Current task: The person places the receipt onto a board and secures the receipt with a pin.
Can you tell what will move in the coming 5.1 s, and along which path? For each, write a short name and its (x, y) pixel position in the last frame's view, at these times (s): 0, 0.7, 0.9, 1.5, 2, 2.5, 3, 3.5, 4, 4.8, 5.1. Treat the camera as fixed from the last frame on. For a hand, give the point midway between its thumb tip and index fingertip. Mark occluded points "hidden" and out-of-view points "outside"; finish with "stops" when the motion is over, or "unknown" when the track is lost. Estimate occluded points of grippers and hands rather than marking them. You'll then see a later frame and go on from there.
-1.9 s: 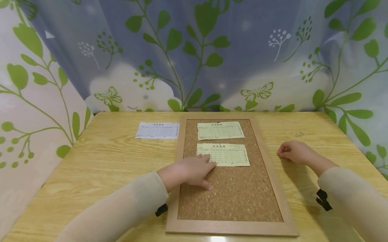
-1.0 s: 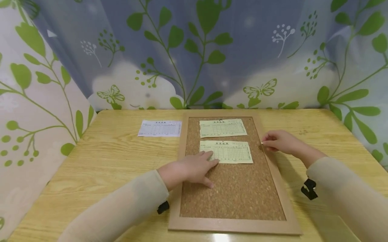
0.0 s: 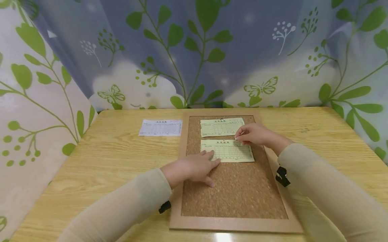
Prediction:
small metal thumbtack: (236, 139) (227, 138) (224, 139) stops
right hand: (235, 137) (225, 137) (224, 137) (222, 138) stops

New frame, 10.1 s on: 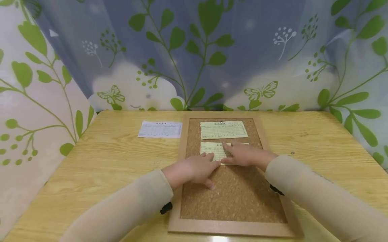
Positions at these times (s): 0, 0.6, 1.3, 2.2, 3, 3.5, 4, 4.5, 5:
right hand: (221, 149) (221, 149) (222, 150) (222, 149) (222, 149) (222, 150) (222, 150) (220, 148) (207, 142)

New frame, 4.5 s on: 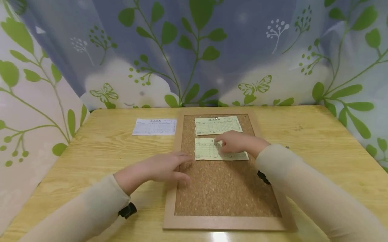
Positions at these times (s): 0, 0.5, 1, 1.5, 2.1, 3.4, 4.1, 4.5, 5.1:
white paper receipt: (155, 127) (155, 127) (155, 127) (155, 127) (155, 126) (150, 133) (143, 137) (146, 137) (152, 142)
left hand: (192, 166) (180, 153) (165, 143) (154, 134) (140, 127) (134, 139) (129, 141) (132, 144) (138, 145)
right hand: (215, 145) (202, 138) (187, 135) (177, 137) (171, 139) (171, 139) (170, 137) (169, 140) (176, 140)

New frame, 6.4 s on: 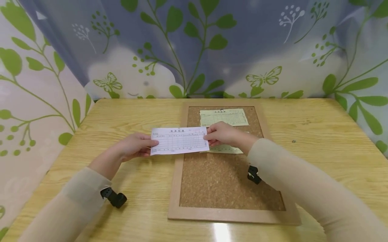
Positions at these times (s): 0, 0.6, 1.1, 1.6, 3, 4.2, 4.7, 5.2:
white paper receipt: (179, 141) (187, 143) (193, 145) (198, 147) (211, 149) (223, 157) (225, 163) (225, 171)
left hand: (161, 144) (168, 146) (174, 147) (177, 151) (184, 152) (194, 160) (196, 164) (195, 169)
right hand: (204, 138) (214, 142) (219, 144) (223, 147) (234, 150) (244, 157) (248, 161) (248, 164)

